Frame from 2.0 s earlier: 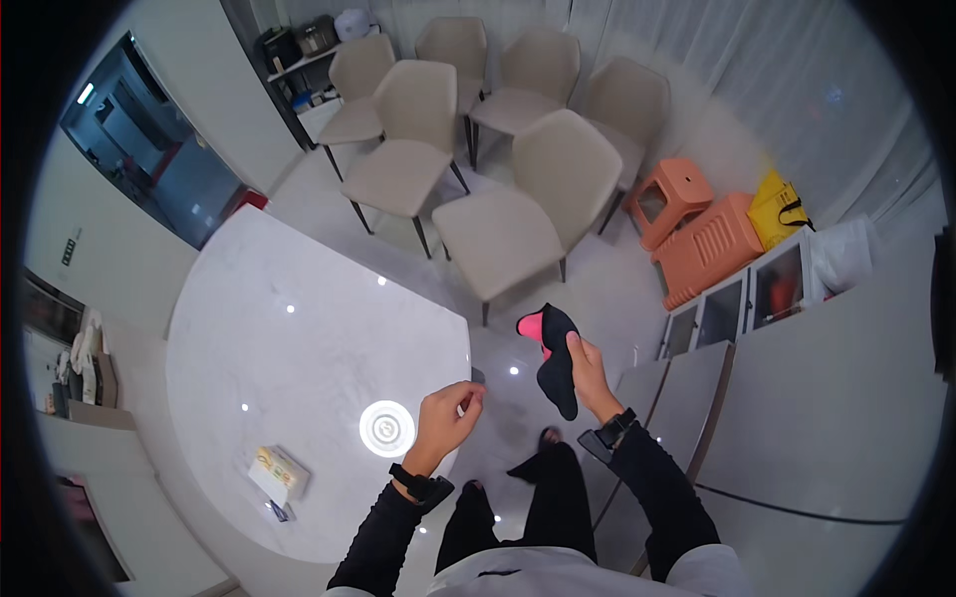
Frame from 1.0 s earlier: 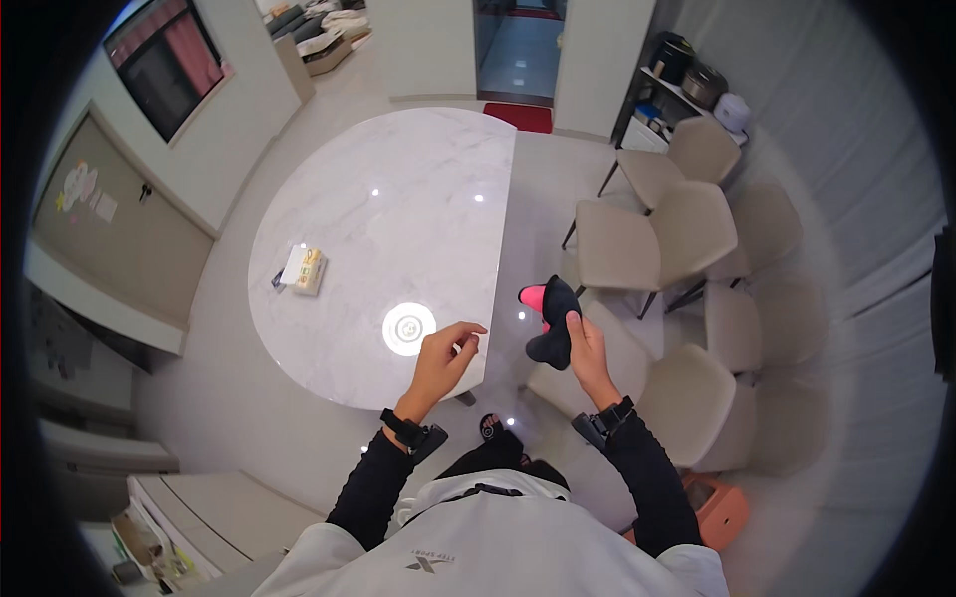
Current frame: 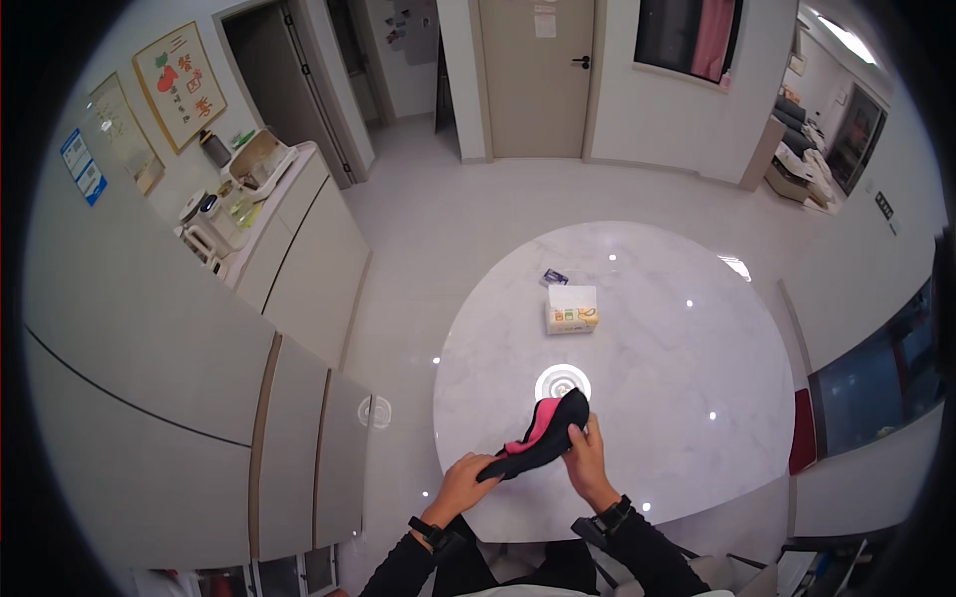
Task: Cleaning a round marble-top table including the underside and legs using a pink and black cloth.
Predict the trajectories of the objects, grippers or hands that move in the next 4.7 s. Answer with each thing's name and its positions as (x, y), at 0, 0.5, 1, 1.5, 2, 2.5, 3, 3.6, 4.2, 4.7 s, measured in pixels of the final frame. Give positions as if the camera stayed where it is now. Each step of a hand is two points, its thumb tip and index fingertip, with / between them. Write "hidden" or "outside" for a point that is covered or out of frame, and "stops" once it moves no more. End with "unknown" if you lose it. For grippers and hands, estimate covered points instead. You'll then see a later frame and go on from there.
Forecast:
pink and black cloth: (541, 437) (505, 475) (464, 545) (528, 512) (503, 472) (514, 480) (527, 451) (497, 495) (488, 479) (482, 473)
left hand: (502, 478)/(498, 462) (456, 500)/(461, 494) (455, 542)/(452, 529) (468, 518)/(467, 512) (456, 503)/(458, 501) (452, 501)/(453, 499) (455, 505)/(455, 503) (448, 500)/(448, 499) (431, 497)/(432, 497) (428, 498)/(429, 496)
right hand: (572, 426)/(570, 407) (553, 473)/(553, 445) (470, 564)/(457, 544) (546, 515)/(542, 510) (498, 485)/(506, 465) (515, 492)/(513, 482) (529, 462)/(531, 448) (501, 506)/(493, 499) (492, 494)/(478, 489) (482, 489)/(477, 485)

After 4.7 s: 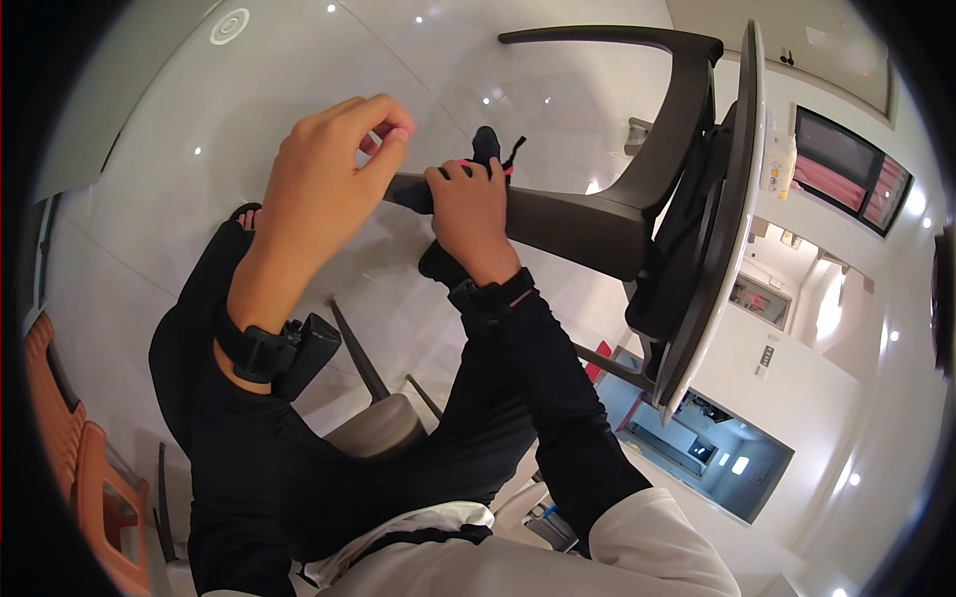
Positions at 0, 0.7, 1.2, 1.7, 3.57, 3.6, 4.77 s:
pink and black cloth: (478, 167) (536, 174) (413, 179) (363, 169) (433, 216) (428, 216) (415, 155)
left hand: (401, 132)/(401, 130) (409, 130)/(407, 126) (270, 147)/(270, 143) (251, 179)/(251, 169) (342, 169)/(339, 169) (341, 168)/(338, 167) (360, 135)/(356, 138)
right hand: (442, 197)/(437, 181) (563, 195)/(568, 187) (410, 202)/(416, 178) (351, 184)/(354, 181) (477, 201)/(457, 188) (467, 201)/(449, 185) (444, 180)/(433, 162)

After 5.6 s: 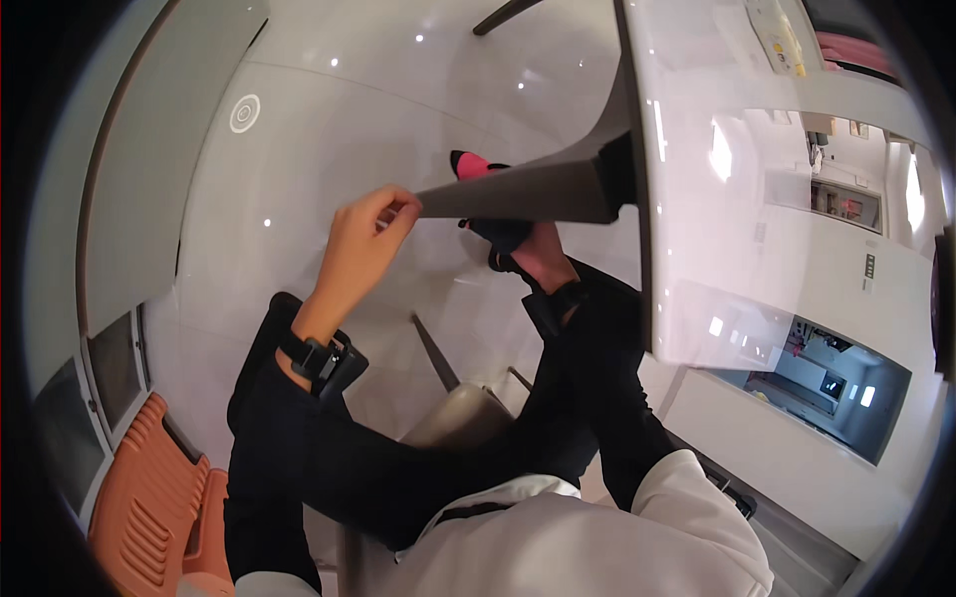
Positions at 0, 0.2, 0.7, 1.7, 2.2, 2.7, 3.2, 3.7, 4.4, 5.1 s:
pink and black cloth: (493, 221) (548, 225) (613, 215) (620, 235) (614, 215) (607, 195) (656, 289) (670, 291) (686, 293) (674, 328)
left hand: (409, 211)/(409, 210) (437, 214)/(436, 213) (453, 270)/(454, 264) (572, 390)/(586, 358) (606, 315)/(600, 299) (575, 266)/(559, 241) (614, 277)/(605, 248) (616, 270)/(610, 246) (669, 272)/(658, 235) (672, 272)/(663, 249)
right hand: (527, 184)/(496, 180) (587, 201)/(551, 183) (642, 212)/(656, 177) (619, 222)/(630, 195) (639, 238)/(643, 214) (602, 207)/(601, 193) (645, 305)/(647, 283) (664, 247)/(663, 228) (700, 296)/(705, 274) (694, 318)/(697, 293)

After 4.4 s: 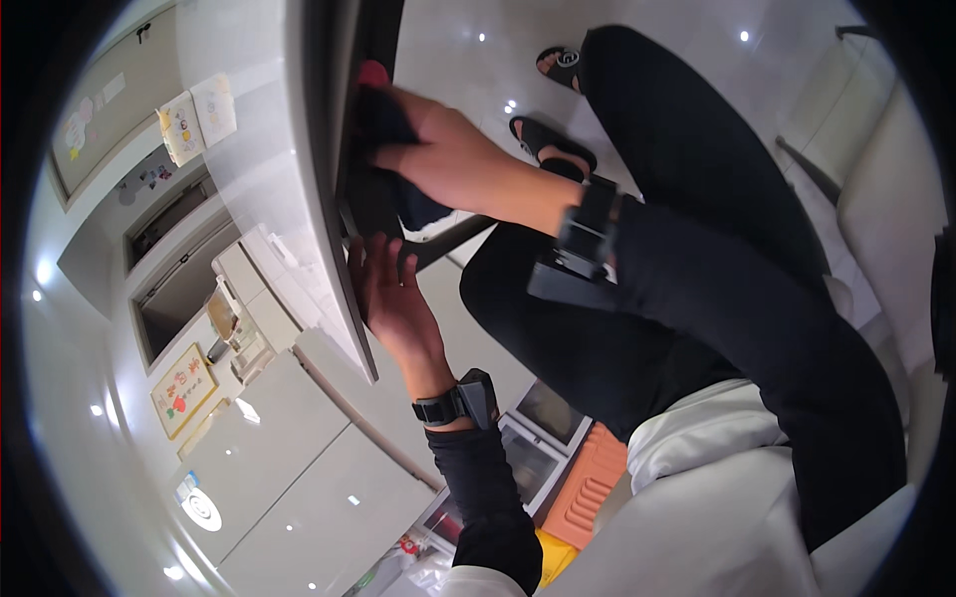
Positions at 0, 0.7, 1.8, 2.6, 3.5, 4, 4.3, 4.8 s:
pink and black cloth: (388, 142) (510, 34) (855, 197) outside (466, 366) hidden (505, 320) hidden
curved marble table leaf: hidden hidden (654, 59) (698, 85) stops
left hand: (364, 263)/(361, 236) (376, 197)/(383, 163) (607, 297)/(627, 242) (402, 393)/(416, 381) (363, 368)/(371, 357) (381, 346)/(399, 333) (374, 329)/(394, 315) (423, 279)/(425, 253)
right hand: (363, 154)/(352, 106) (453, 8)/outside (832, 103)/(790, 67) unknown

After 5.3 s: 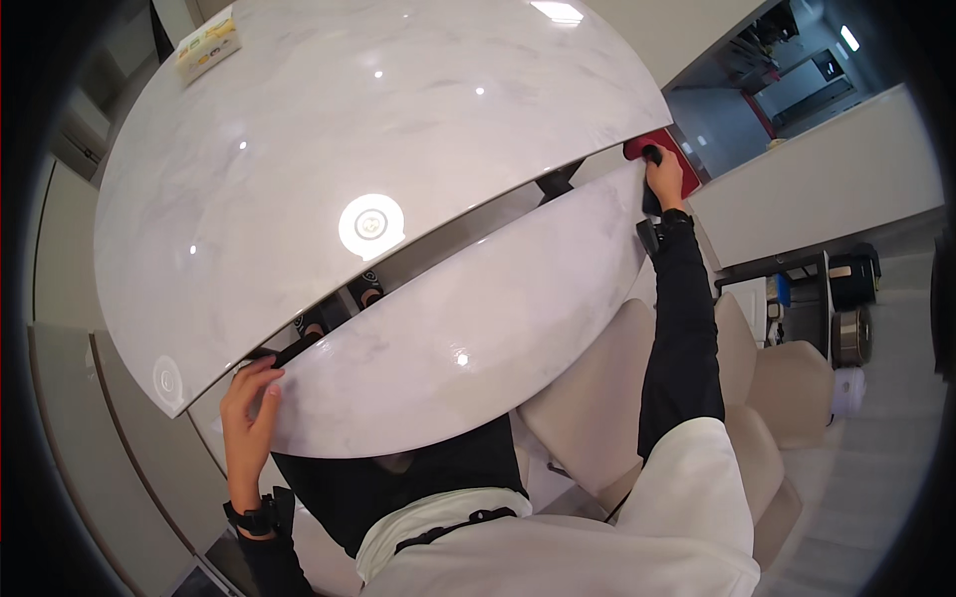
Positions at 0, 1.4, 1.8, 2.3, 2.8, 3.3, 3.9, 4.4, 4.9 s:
pink and black cloth: (648, 161) (284, 379) (356, 300) (342, 289) (456, 282) (576, 194) (546, 173) (561, 176) (499, 128)
left hand: (277, 389)/(279, 375) (218, 411)/(222, 399) (245, 411)/(248, 398) (262, 406)/(266, 395) (284, 401)/(286, 389) (358, 374)/(355, 325) (359, 371)/(363, 325) (335, 401)/(336, 366) (202, 396)/(198, 381)
right hand: (646, 154)/(651, 141) (250, 412)/(240, 402) (352, 285)/(347, 271) (328, 271)/(330, 255) (469, 286)/(456, 264) (582, 182)/(592, 168) (530, 150)/(529, 124) (568, 197)/(558, 183) (501, 136)/(501, 109)

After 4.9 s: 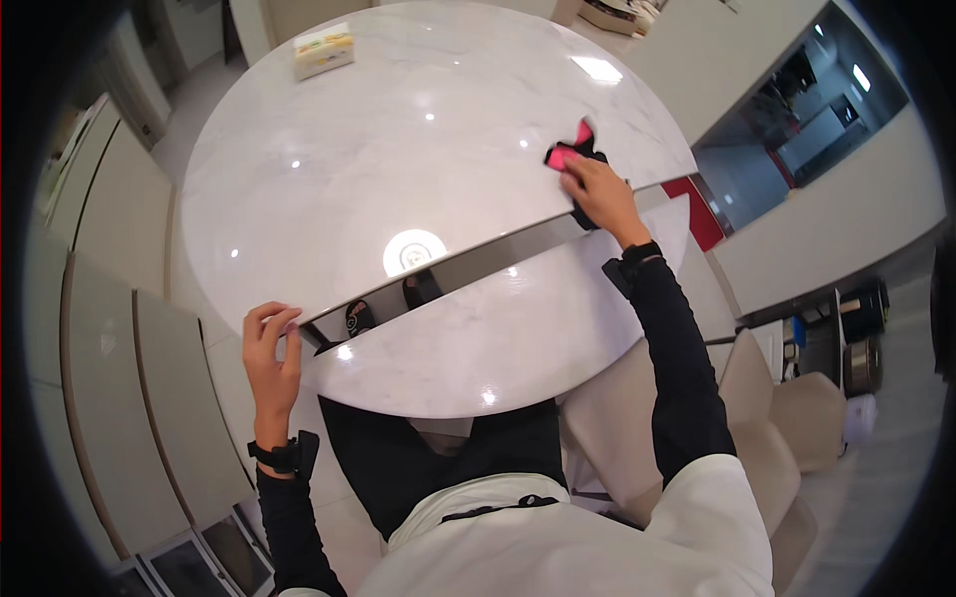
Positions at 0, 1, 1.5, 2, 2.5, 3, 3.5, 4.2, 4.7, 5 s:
pink and black cloth: (577, 164) (239, 278) (454, 158) (668, 147) (687, 162) (474, 125) (211, 206) (238, 314) (457, 192) (542, 166)
left hand: (288, 330)/(292, 313) (224, 371)/(236, 362) (238, 344)/(245, 320) (259, 349)/(257, 327) (256, 342)/(252, 321) (237, 363)/(217, 336) (229, 414)/(223, 394) (233, 405)/(232, 387) (257, 394)/(262, 376) (265, 381)/(271, 366)
right hand: (578, 171)/(579, 150) (234, 329)/(217, 297) (445, 187)/(440, 160) (664, 146)/(664, 136) (678, 162)/(683, 161) (470, 145)/(463, 125) (218, 231)/(201, 217) (270, 329)/(239, 337) (481, 202)/(451, 191) (545, 173)/(532, 157)

